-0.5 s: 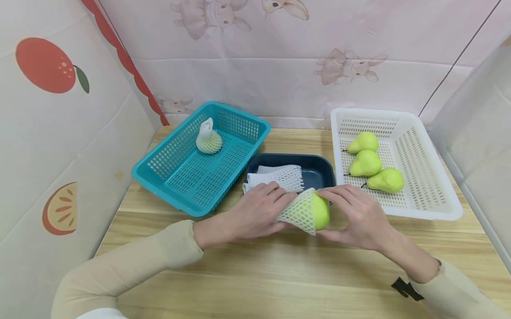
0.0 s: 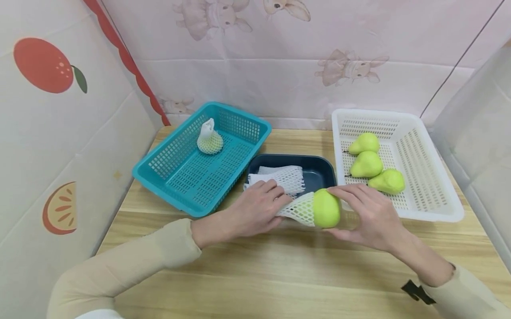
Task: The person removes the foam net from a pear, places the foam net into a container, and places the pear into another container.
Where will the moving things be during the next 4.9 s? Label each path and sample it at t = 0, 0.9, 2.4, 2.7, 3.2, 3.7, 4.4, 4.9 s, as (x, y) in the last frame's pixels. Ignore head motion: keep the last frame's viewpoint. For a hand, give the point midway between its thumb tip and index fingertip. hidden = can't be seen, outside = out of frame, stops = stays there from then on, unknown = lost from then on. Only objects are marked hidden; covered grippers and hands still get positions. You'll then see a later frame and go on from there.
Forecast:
green pear: (322, 209) (346, 199) (362, 188) (369, 185) (378, 180) (376, 179) (379, 177) (378, 175)
white foam net: (298, 210) (299, 205) (294, 182) (306, 183) (315, 185) (322, 187) (311, 189) (311, 187)
left hand: (284, 207) (278, 197) (277, 162) (290, 161) (307, 165) (315, 168) (307, 172) (289, 179)
right hand: (323, 209) (350, 199) (369, 191) (374, 187) (383, 183) (380, 182) (382, 180) (377, 177)

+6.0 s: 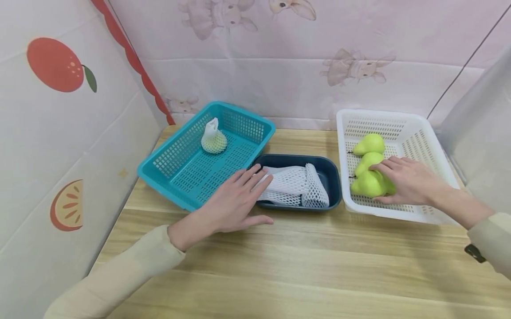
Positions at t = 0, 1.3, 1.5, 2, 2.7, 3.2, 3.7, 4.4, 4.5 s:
right hand: (369, 185) (375, 180) (378, 177) (369, 184) (355, 199) (351, 201) (348, 202) unknown

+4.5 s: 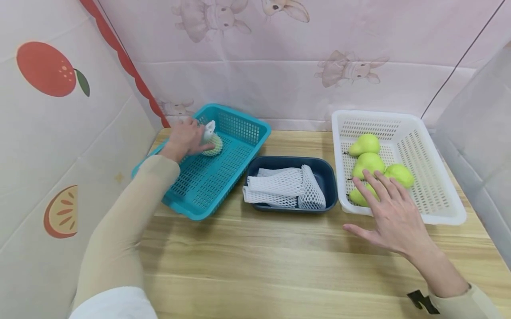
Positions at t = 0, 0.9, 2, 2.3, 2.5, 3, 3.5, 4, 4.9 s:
green pear: (212, 143) (214, 141) (218, 142) (218, 141) (219, 142) (217, 141) (222, 144) (229, 148) (241, 155)
white foam net: (211, 138) (216, 137) (222, 138) (222, 138) (223, 138) (222, 138) (227, 141) (236, 144) (249, 151)
left hand: (204, 137) (212, 137) (215, 141) (214, 142) (215, 142) (212, 143) (217, 145) (224, 149) (236, 153)

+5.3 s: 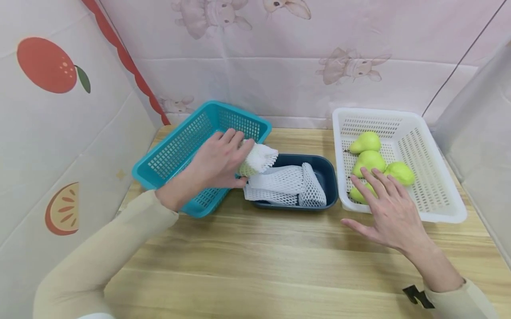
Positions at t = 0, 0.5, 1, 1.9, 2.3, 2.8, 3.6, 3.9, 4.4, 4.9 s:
green pear: (250, 163) (257, 187) (269, 211) (282, 240) (282, 241) (284, 242) (289, 235) (290, 231) (294, 229) (299, 229)
white foam net: (258, 159) (265, 183) (275, 208) (285, 238) (285, 238) (284, 239) (288, 234) (288, 230) (291, 228) (294, 228)
left hand: (246, 161) (254, 182) (266, 209) (279, 240) (279, 240) (279, 239) (282, 234) (283, 231) (287, 230) (293, 231)
right hand: (344, 199) (343, 200) (342, 201) (341, 201) (336, 203) (325, 209) (310, 224) (306, 227) (303, 229) (299, 229)

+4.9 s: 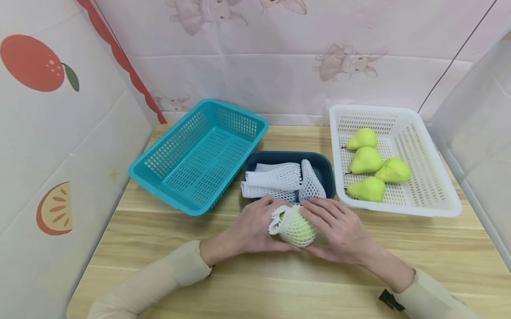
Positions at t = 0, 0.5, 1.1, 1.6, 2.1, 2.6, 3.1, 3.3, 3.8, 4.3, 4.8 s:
right hand: (296, 226) (296, 225) (303, 226) (298, 225) (299, 226) (297, 228) (304, 220) (308, 219) (305, 220) (300, 219) (300, 222)

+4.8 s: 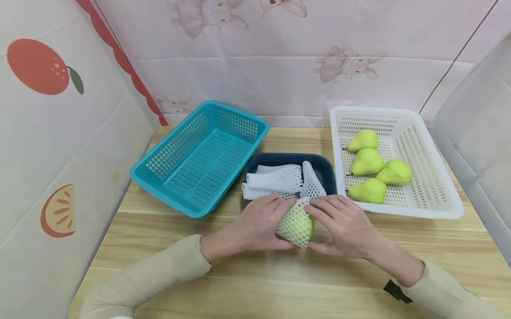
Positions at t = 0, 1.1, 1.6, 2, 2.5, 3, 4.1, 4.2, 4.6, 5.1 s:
green pear: (296, 223) (310, 221) (322, 215) (340, 199) (358, 183) (371, 169) (365, 167) (365, 167) (365, 168) (362, 170)
white foam net: (294, 223) (298, 221) (292, 215) (290, 208) (286, 193) (285, 192) (284, 190) (284, 188) (284, 180) (278, 173)
left hand: (294, 223) (294, 220) (287, 215) (284, 207) (279, 194) (277, 193) (276, 193) (276, 191) (275, 182) (273, 170)
right hand: (301, 224) (311, 219) (325, 212) (343, 198) (362, 182) (374, 170) (366, 169) (366, 170) (364, 170) (359, 172)

